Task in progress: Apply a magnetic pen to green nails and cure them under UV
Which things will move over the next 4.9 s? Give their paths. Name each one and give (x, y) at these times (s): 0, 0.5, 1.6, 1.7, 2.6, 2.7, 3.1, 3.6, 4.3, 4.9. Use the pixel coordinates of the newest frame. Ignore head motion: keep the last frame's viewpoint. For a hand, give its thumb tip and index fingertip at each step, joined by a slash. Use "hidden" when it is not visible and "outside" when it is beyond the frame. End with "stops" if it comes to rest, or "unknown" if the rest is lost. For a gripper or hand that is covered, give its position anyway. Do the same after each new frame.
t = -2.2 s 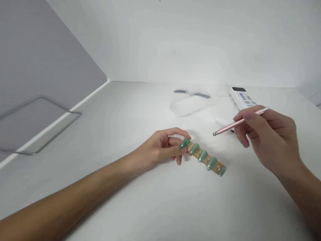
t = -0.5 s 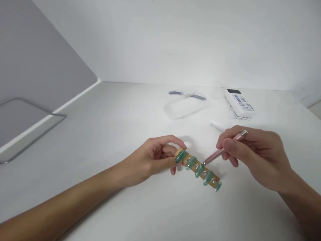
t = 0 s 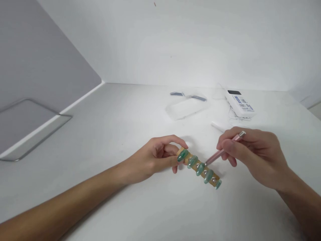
pink magnetic pen: (225, 149) (225, 151) (223, 154) (222, 156) (229, 143) (226, 148) (237, 143) (236, 148) (234, 150) (234, 151)
right hand: (221, 141)/(220, 156) (222, 145)/(219, 158) (218, 153)/(218, 166) (217, 153)/(216, 165) (226, 135)/(228, 152) (223, 142)/(223, 157) (237, 133)/(237, 151) (231, 137)/(234, 155) (228, 141)/(233, 158) (225, 143)/(231, 160)

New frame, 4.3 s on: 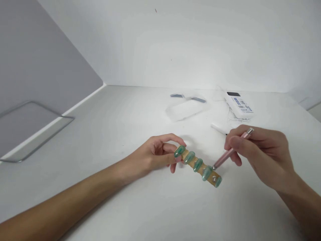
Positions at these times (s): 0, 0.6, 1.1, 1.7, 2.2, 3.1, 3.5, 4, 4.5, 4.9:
pink magnetic pen: (233, 149) (232, 150) (232, 151) (230, 152) (230, 154) (234, 142) (234, 151) (228, 147) (235, 148) (248, 144)
right hand: (227, 140)/(231, 156) (224, 142)/(230, 158) (223, 142)/(230, 160) (224, 145)/(227, 163) (222, 147)/(226, 165) (230, 132)/(234, 149) (226, 142)/(231, 159) (225, 140)/(224, 155) (231, 140)/(233, 154) (245, 125)/(252, 150)

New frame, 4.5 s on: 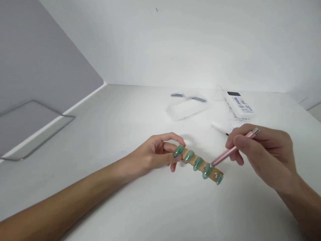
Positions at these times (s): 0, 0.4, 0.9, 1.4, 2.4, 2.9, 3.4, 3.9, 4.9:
pink magnetic pen: (234, 147) (248, 142) (243, 148) (243, 151) (245, 146) (236, 156) (242, 152) (241, 154) (236, 144)
right hand: (230, 139)/(233, 153) (244, 125)/(251, 148) (235, 136)/(245, 158) (232, 139)/(242, 161) (237, 131)/(245, 154) (227, 145)/(234, 165) (234, 138)/(246, 162) (234, 139)/(246, 161) (236, 132)/(238, 152)

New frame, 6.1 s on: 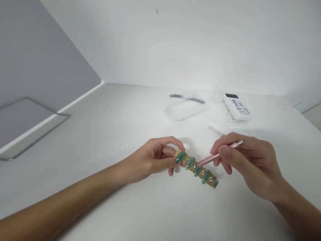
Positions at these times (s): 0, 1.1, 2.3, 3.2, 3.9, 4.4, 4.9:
gold nail holder with five green nails: (197, 169) (197, 165) stops
pink magnetic pen: (220, 154) (234, 150) (228, 145) (225, 150) (225, 152) (226, 153) (230, 149)
right hand: (218, 147)/(213, 159) (229, 137)/(234, 158) (228, 135)/(229, 154) (222, 141)/(222, 158) (221, 144)/(222, 161) (223, 145)/(223, 162) (228, 139)/(230, 156)

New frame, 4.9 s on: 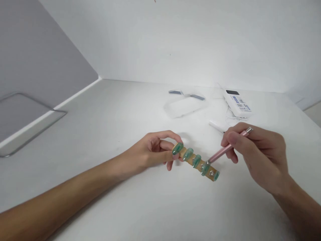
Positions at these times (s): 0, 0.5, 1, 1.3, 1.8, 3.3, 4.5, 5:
pink magnetic pen: (230, 146) (228, 149) (226, 153) (227, 153) (227, 146) (225, 146) (222, 151) (228, 140)
right hand: (228, 135)/(229, 154) (224, 138)/(226, 157) (221, 143)/(221, 163) (222, 144)/(224, 163) (225, 134)/(227, 153) (224, 138)/(221, 153) (219, 143)/(217, 161) (230, 130)/(227, 146)

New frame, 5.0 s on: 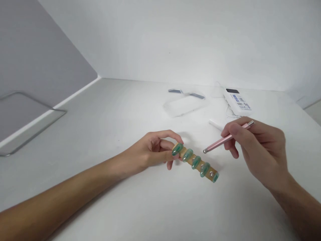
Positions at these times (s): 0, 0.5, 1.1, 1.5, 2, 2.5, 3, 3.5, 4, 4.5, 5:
pink magnetic pen: (229, 137) (226, 146) (221, 142) (221, 144) (214, 141) (211, 146) (217, 146) (215, 149) (221, 148) (223, 155) (227, 145)
right hand: (230, 127)/(228, 143) (223, 135)/(223, 153) (223, 135)/(220, 150) (219, 135)/(216, 150) (215, 140)/(207, 146) (211, 146)/(200, 149) (215, 141)/(210, 155) (212, 146)/(205, 157) (215, 139)/(216, 158) (216, 145)/(220, 164) (222, 133)/(224, 152)

